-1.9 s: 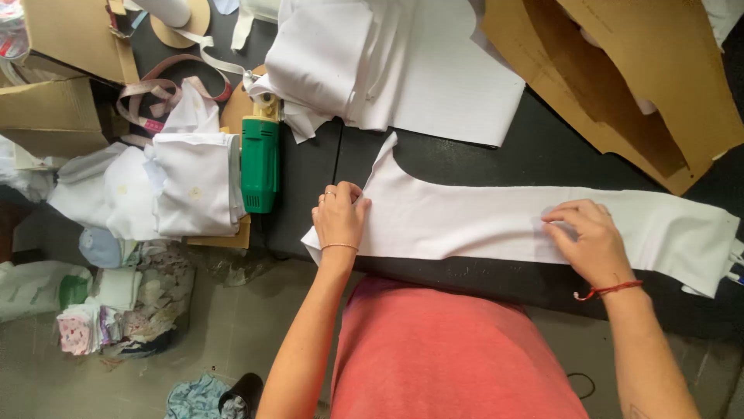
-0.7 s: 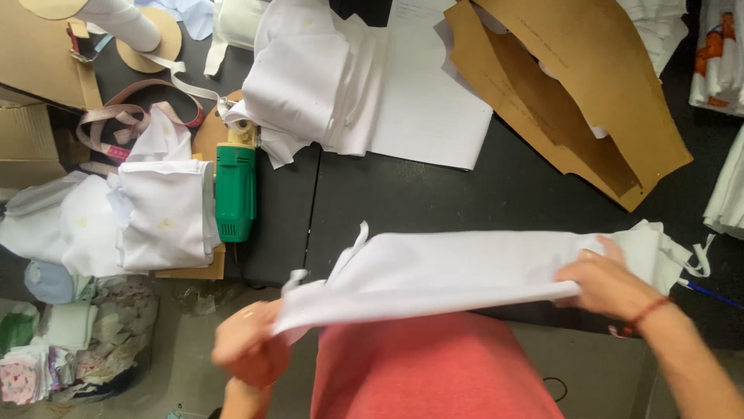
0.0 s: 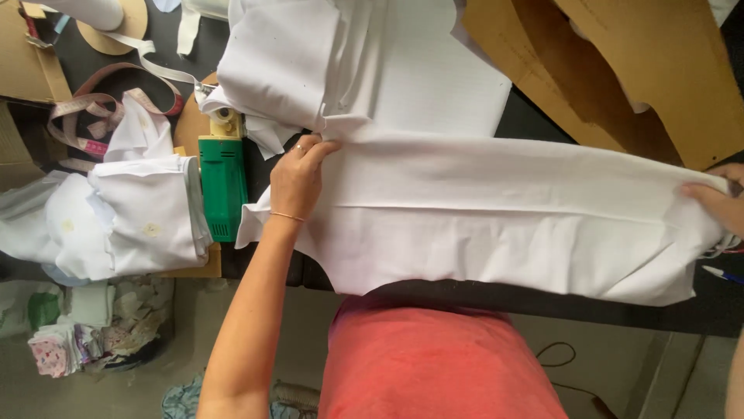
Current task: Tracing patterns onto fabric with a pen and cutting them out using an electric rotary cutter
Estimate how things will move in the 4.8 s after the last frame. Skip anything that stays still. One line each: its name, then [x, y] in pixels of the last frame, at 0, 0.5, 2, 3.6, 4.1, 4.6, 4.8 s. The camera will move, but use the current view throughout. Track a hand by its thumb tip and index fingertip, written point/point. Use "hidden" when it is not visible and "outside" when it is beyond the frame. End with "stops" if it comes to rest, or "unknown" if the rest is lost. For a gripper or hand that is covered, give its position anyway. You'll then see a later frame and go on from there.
long white fabric piece: [488, 215] [449, 215] [460, 208] [501, 240] [479, 225] [459, 210] [443, 221]
left hand: [316, 154]/[333, 145] [443, 269]/[438, 268] [508, 305]/[533, 270] [499, 292]/[508, 307] [354, 179]/[356, 177] [287, 250]/[263, 247] [303, 232]/[286, 231]
right hand: [681, 188]/[703, 178] [436, 167]/[452, 137] [690, 175]/[688, 193] outside unknown

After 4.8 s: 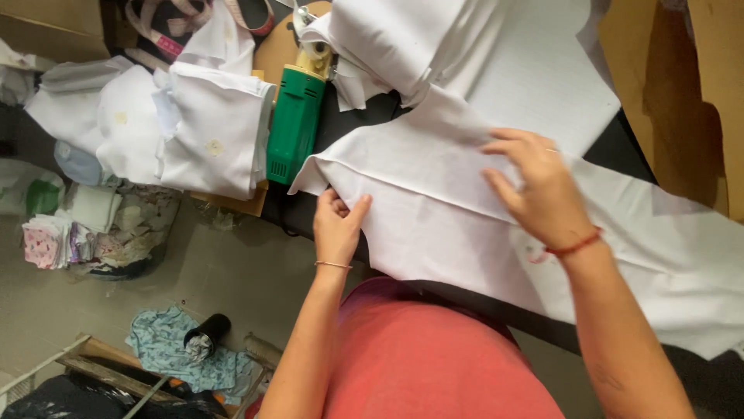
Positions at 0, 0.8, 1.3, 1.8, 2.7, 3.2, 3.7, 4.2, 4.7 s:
long white fabric piece: [494, 227] [521, 235] [507, 233] [544, 239] [531, 249] [589, 244] [589, 251] [544, 275] [553, 275]
left hand: [366, 197]/[344, 190] [383, 197]/[386, 213] [329, 224]/[309, 217] [339, 192]/[357, 185] [357, 201]/[352, 195] [372, 163]/[365, 163] [379, 217]/[390, 220] [345, 243]/[372, 248] [467, 274]/[494, 262]
right hand: [485, 171]/[483, 153] [441, 171]/[465, 190] [537, 164]/[535, 140] [677, 292]/[681, 276] outside unknown

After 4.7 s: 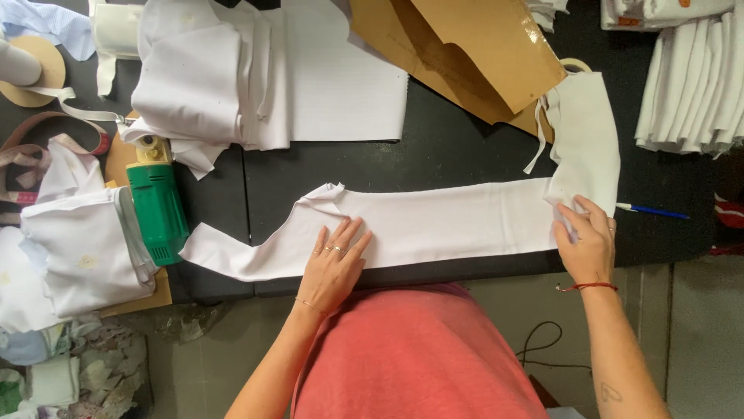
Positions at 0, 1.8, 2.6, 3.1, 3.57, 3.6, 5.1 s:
long white fabric piece: [442, 221] [462, 176] [445, 199] stops
blue and white pen: [651, 211] [651, 211] [640, 224] [688, 257] [534, 106] [530, 104] [575, 186]
long brown cardboard pattern with glossy tape: [494, 47] [494, 47] [494, 47] [494, 47] outside outside [422, 215]
left hand: [356, 256]/[366, 234] [215, 226]/[194, 205] [325, 254]/[326, 236] [478, 277]/[492, 234] [437, 230]/[440, 201] [421, 228]/[420, 199] [286, 261]/[273, 255]

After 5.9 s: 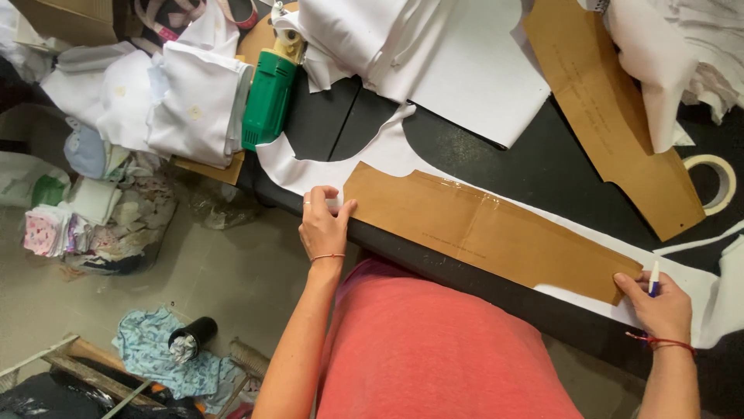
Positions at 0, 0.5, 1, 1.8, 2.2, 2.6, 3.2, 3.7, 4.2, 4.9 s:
blue and white pen: [654, 282] [654, 281] [651, 282] [379, 172] [356, 173] [359, 151] [399, 143] [438, 184] [458, 178] [511, 207]
left hand: [353, 205]/[335, 198] [353, 202]/[340, 201] [389, 211]/[391, 195] [417, 231]/[396, 199] [409, 230]/[393, 209] [408, 229]/[394, 197] [409, 233]/[394, 186] [408, 236]/[396, 186] [411, 234]/[407, 183] [413, 235]/[410, 182]
right hand: [619, 277]/[633, 280] [620, 275]/[633, 278] [617, 277]/[632, 287] [351, 184]/[353, 174] [334, 189]/[339, 189] [336, 171]/[340, 167] [367, 148]/[370, 145] [413, 180]/[413, 173] [436, 174]/[436, 169] [495, 196]/[494, 190]

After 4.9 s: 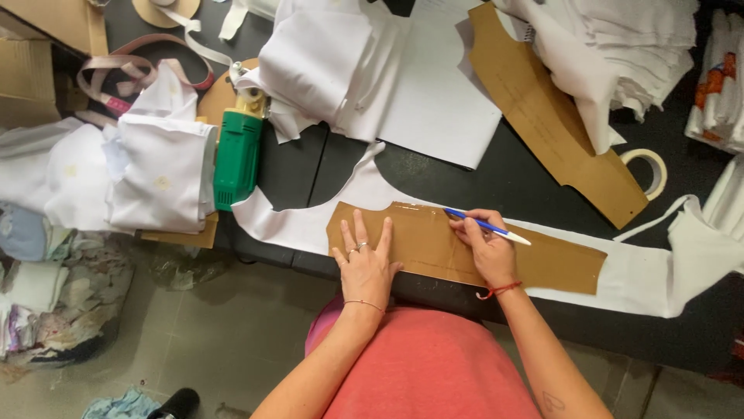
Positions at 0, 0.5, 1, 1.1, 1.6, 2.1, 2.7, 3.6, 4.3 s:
blue and white pen: [486, 226] [613, 275] [614, 266] [640, 275] [626, 298] [616, 340] [551, 321] [546, 208] [546, 208]
long brown cardboard pattern with glossy tape: [459, 249] [459, 249] [459, 249] [459, 249] [459, 249] [459, 249] [459, 249] [464, 243] [604, 140]
left hand: [400, 268]/[389, 218] [405, 257]/[405, 225] [543, 278]/[559, 277] [551, 279]/[568, 281] [577, 272]/[599, 275] [574, 271]/[605, 285] [572, 273]/[589, 280] [503, 278]/[531, 259] [618, 207]/[680, 172]
right hand: [469, 218]/[468, 213] [600, 261]/[599, 258] [610, 254]/[608, 250] [634, 261]/[631, 258] [635, 285]/[641, 280] [626, 325]/[631, 320] [566, 308]/[573, 304] [682, 284]/[721, 291] [664, 293]/[662, 301]

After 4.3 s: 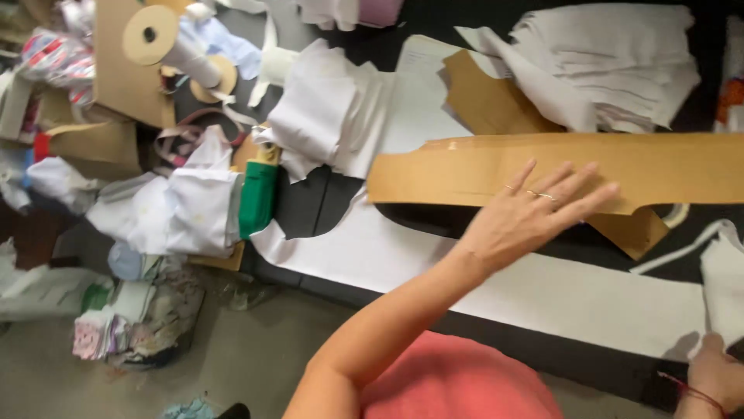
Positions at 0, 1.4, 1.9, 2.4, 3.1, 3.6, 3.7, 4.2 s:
long brown cardboard pattern with glossy tape: [552, 166] [507, 164] stops
green electric rotary cutter: [259, 189] [198, 246] [273, 288] [363, 336] [356, 358] [338, 360] [325, 361] [195, 365]
left hand: [563, 232]/[604, 196] [194, 246]/[194, 209] unknown
right hand: [714, 336]/[715, 345] [235, 284]/[243, 267] unknown

